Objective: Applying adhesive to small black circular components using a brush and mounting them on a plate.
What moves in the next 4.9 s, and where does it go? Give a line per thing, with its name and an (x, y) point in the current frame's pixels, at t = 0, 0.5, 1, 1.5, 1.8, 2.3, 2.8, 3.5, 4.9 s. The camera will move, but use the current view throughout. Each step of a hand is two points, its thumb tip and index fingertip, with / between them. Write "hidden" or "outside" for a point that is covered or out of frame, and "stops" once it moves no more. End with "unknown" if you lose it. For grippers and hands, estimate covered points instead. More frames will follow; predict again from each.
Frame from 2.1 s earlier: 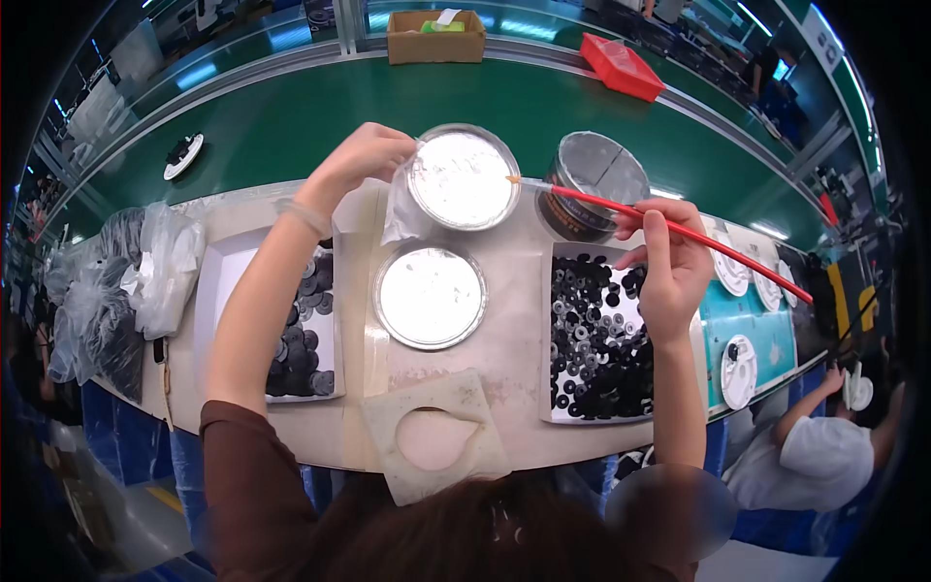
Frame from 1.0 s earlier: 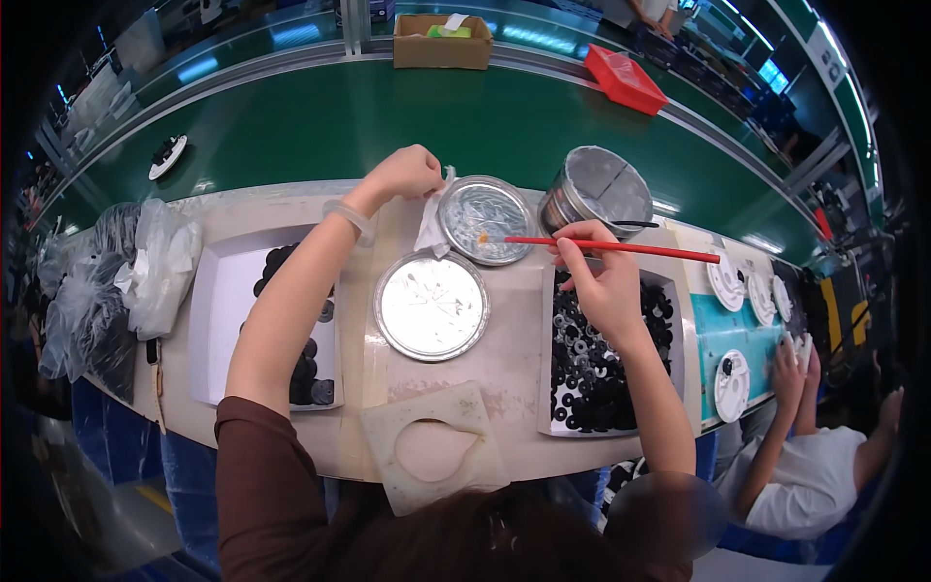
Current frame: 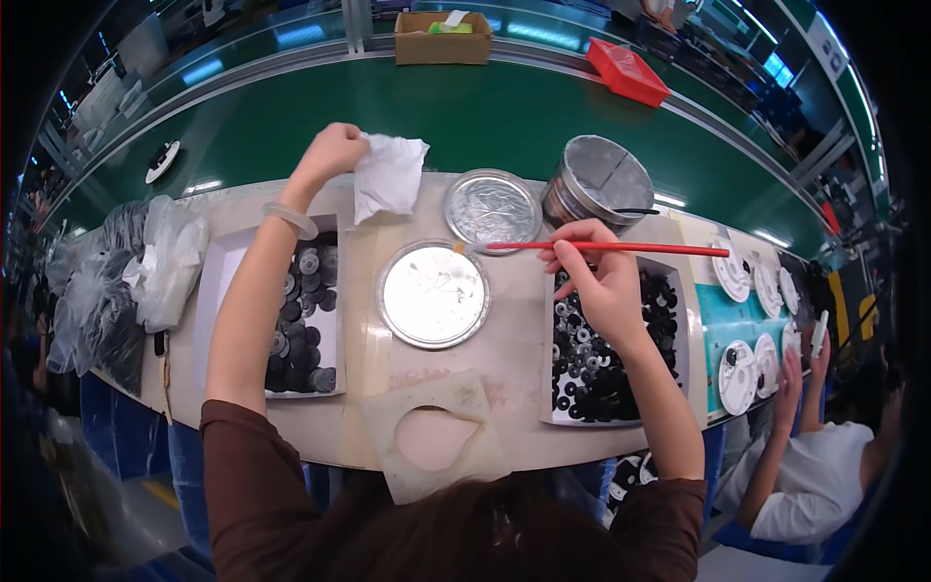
red-handled brush: (591, 246) (520, 327) (495, 347) (509, 354) stops
white tissue: (388, 175) (122, 250) (185, 342) (182, 358) stops
white round plate with black mechanism: hidden hidden hidden hidden (620, 473) (620, 473) (674, 467) (440, 433) (443, 425)
beige square jig with cutout: (435, 436) (435, 436) (435, 436) (435, 436) (435, 436) (435, 436) (433, 430) (385, 374) (385, 374)
left hand: (361, 148)/(357, 156) (94, 290)/(91, 278) (182, 361)/(178, 350) (137, 356)/(134, 336) (209, 321)/(213, 323) (390, 471)/(362, 409) (427, 483)/(396, 422) (448, 488)/(431, 463) (474, 449)/(452, 435)
right hand: (562, 243)/(557, 238) (607, 344)/(596, 335) (577, 397)/(586, 375) (766, 437)/(755, 439) (638, 487)/(642, 489) (649, 464)/(643, 469) (692, 463)/(694, 466) (478, 456)/(479, 434) (396, 368)/(385, 352)

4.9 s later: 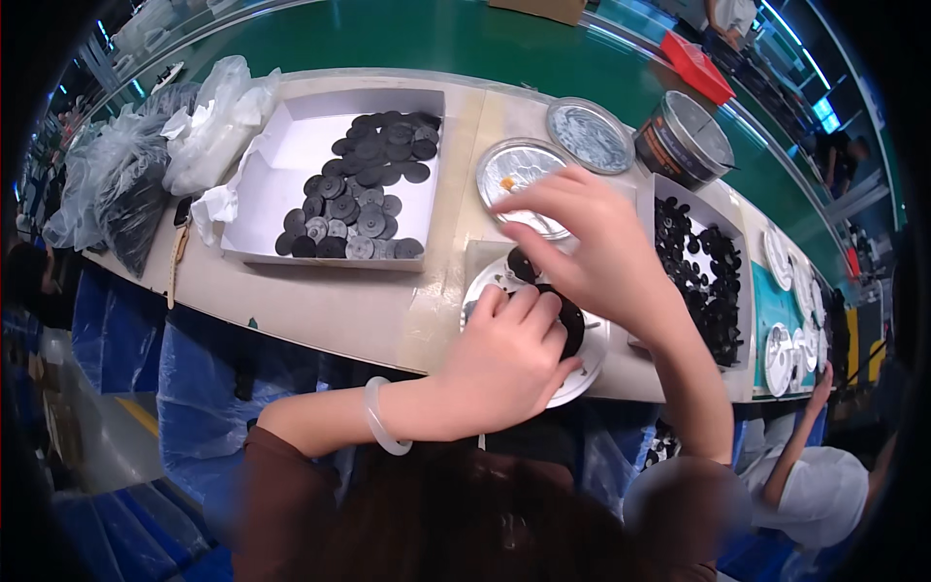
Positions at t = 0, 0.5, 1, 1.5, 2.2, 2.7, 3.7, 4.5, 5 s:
small black gear: hidden hidden hidden hidden hidden (692, 273) (598, 303) (713, 286) hidden
left hand: (567, 362)/(548, 339) (567, 373)/(552, 349) (564, 368)/(555, 310) (551, 368)/(562, 300) (545, 361)/(558, 304) (555, 366)/(559, 310) (557, 372)/(552, 322) (547, 367)/(548, 321) (543, 361)/(545, 318)
right hand: (519, 229)/(509, 210) (384, 237)/(380, 219) (583, 272)/(596, 284) (613, 253)/(622, 281) (680, 270)/(687, 264) (689, 277)/(692, 274) (610, 307)/(618, 311) (719, 291)/(720, 281) (695, 308)/(695, 300)

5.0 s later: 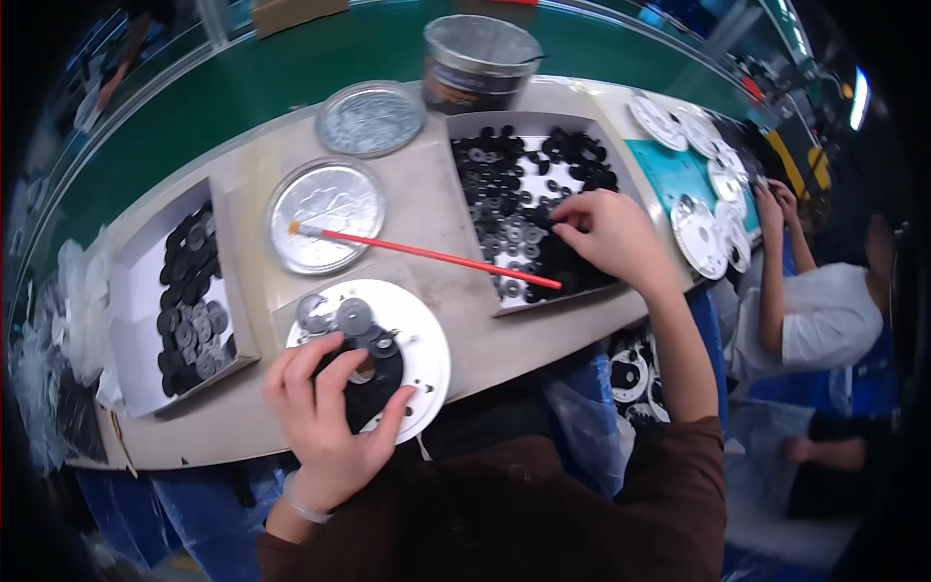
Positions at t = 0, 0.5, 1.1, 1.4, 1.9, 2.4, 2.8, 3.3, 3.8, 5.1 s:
small black gear: hidden (549, 228) (442, 302) (390, 330) (391, 331) (391, 330) (391, 331) (393, 338) stops
small black gear: hidden hidden hidden hidden hidden hidden hidden hidden (493, 195) (377, 336)
left hand: (394, 388)/(357, 357) (382, 388)/(351, 356) (397, 387)/(363, 366) (399, 388)/(365, 370) (401, 388)/(367, 370) (399, 388)/(366, 370) (399, 388)/(366, 370) (400, 391)/(386, 342) stops
right hand: (565, 230)/(564, 221) (564, 230)/(558, 225) (447, 301)/(430, 287) (391, 323)/(381, 317) (392, 325)/(382, 319) (392, 323)/(386, 318) (392, 328)/(386, 320) (518, 168)/(514, 158) (502, 203)/(506, 196) (382, 334)/(416, 327)

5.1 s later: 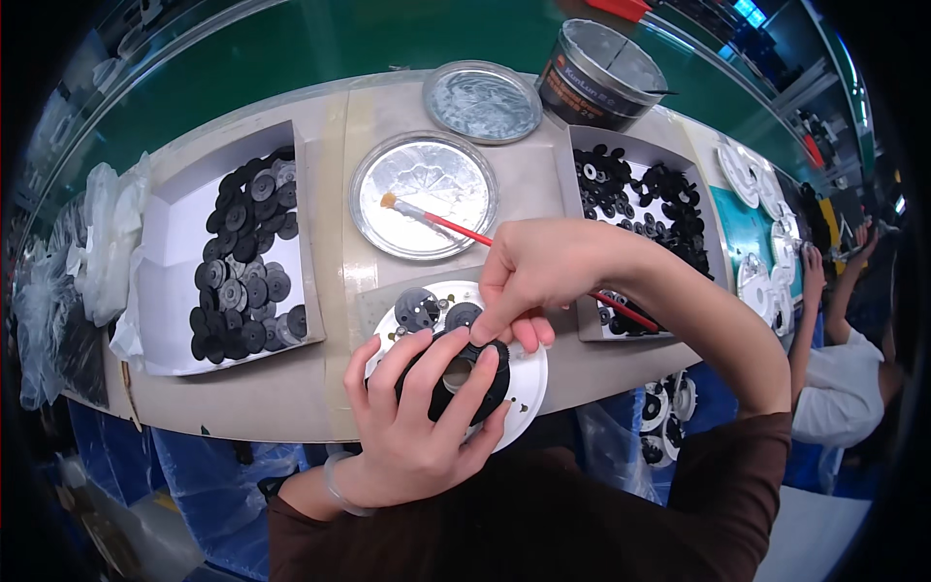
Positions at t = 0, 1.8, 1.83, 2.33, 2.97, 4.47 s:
red-handled brush: (477, 237) (535, 31) (532, 29) (544, 35) (623, 119) (678, 350)
small black gear: (473, 342) (448, 344) stops
right hand: (482, 342)/(519, 341) (495, 55)/(497, 53) (492, 54)/(495, 53) (531, 35)/(534, 40) (663, 100)/(645, 108) (665, 344)/(668, 330)

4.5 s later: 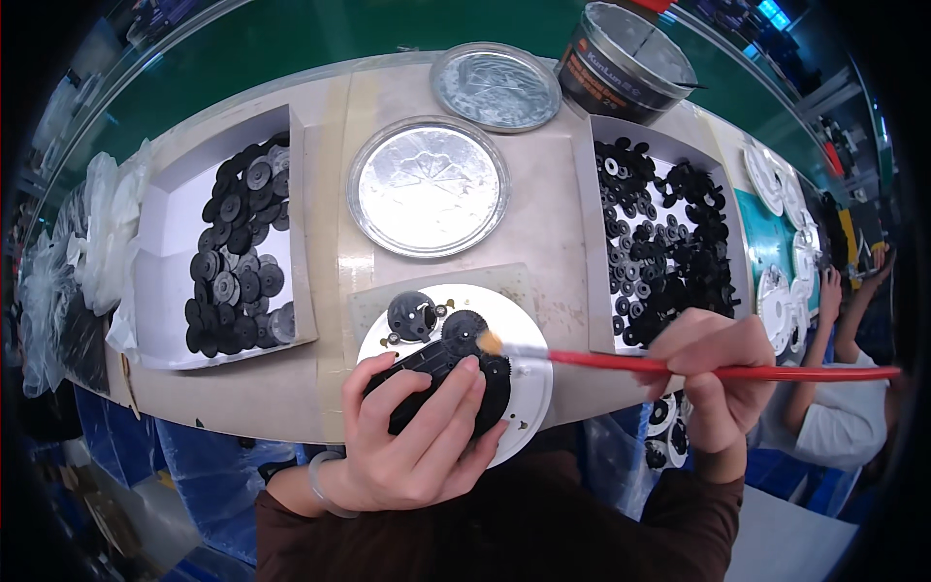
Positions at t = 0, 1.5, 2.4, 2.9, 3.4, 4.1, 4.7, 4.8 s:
red-handled brush: (695, 370) (542, 199) stops
white round plate with black mechanism: (455, 375) (386, 71) (233, 50) stops
white round plate with black mechanism: hidden hidden (637, 431) (602, 390) (622, 396) (736, 407) (472, 369) (468, 365)
left hand: (482, 422)/(469, 387) (373, 55)/(357, 49) unknown
right hand: (685, 373)/(691, 357) (751, 317)/(761, 290) (647, 420)/(647, 420) (626, 411)/(619, 417) (636, 398)/(638, 411) (756, 445)/(770, 399) (553, 367)/(554, 331) (576, 334)/(580, 298)

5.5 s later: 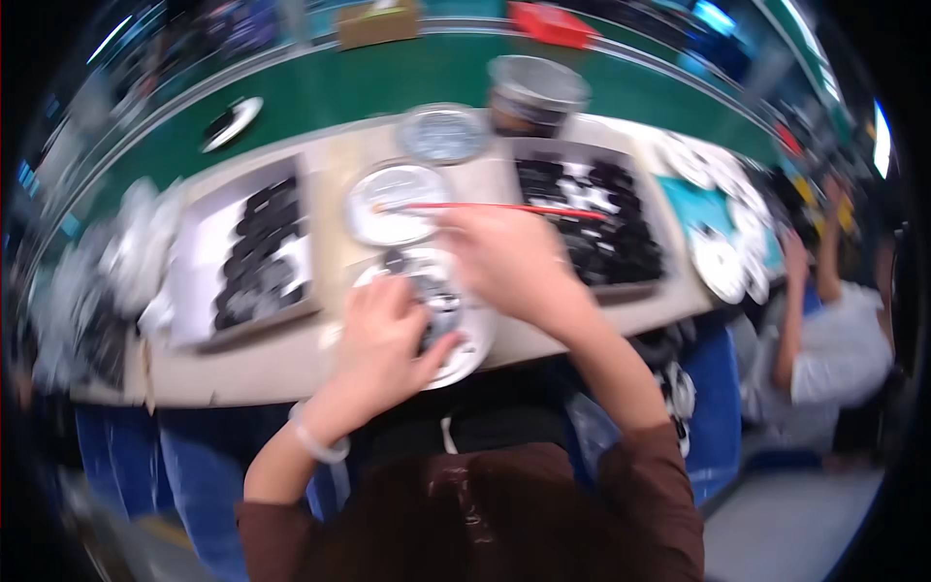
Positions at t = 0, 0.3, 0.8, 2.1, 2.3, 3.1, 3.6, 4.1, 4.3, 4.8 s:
white round plate with black mechanism: (422, 316) (397, 344) (406, 344) (400, 329) stops
large black gear: hidden hidden hidden (226, 199) (216, 211) (253, 213) (468, 298) (457, 349) (486, 341) hidden
left hand: (448, 340)/(422, 322) (417, 335)/(404, 305) (419, 326)/(409, 295) (346, 464)/(380, 471) (333, 476)/(347, 478) (228, 485)/(232, 481) (389, 371)/(383, 355) (422, 375)/(414, 370) (448, 387)/(438, 387) (386, 408)/(381, 413)
right hand: (446, 252)/(435, 232) (270, 280)/(267, 261) (284, 282)/(282, 264) (211, 185)/(216, 183) (200, 195)/(206, 195) (255, 205)/(272, 201) (480, 287)/(484, 287) (467, 344)/(474, 342) (482, 348)/(489, 350) (403, 386)/(406, 387)

